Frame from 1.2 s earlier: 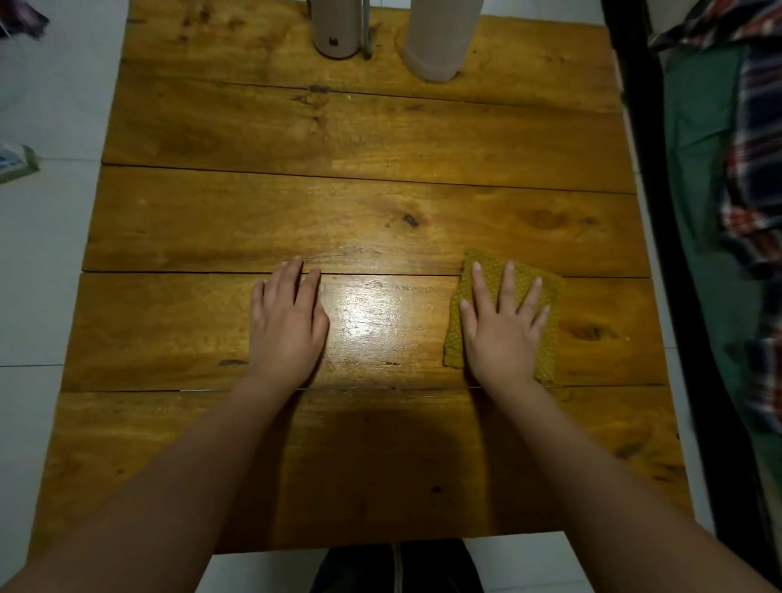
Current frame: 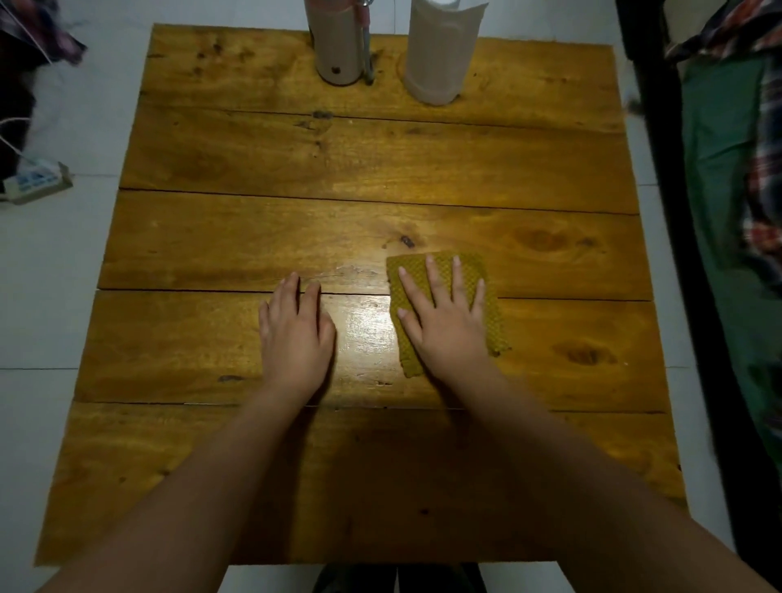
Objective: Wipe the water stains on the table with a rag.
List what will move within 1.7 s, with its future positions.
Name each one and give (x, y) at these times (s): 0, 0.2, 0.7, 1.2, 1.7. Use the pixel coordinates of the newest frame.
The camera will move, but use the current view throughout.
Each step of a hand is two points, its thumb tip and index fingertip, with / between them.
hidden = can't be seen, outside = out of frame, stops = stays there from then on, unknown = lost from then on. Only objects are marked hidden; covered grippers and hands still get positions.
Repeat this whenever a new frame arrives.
mustard yellow rag: (445, 312) (433, 311) (433, 312) (428, 304) (292, 190)
left hand: (322, 309)/(311, 275) (336, 302)/(317, 273) (382, 306)/(368, 299) (399, 311)/(390, 315) (254, 184)/(245, 182)
right hand: (398, 306)/(405, 261) (402, 302)/(408, 258) (484, 287)/(492, 278) (459, 294)/(465, 293) (323, 172)/(325, 171)

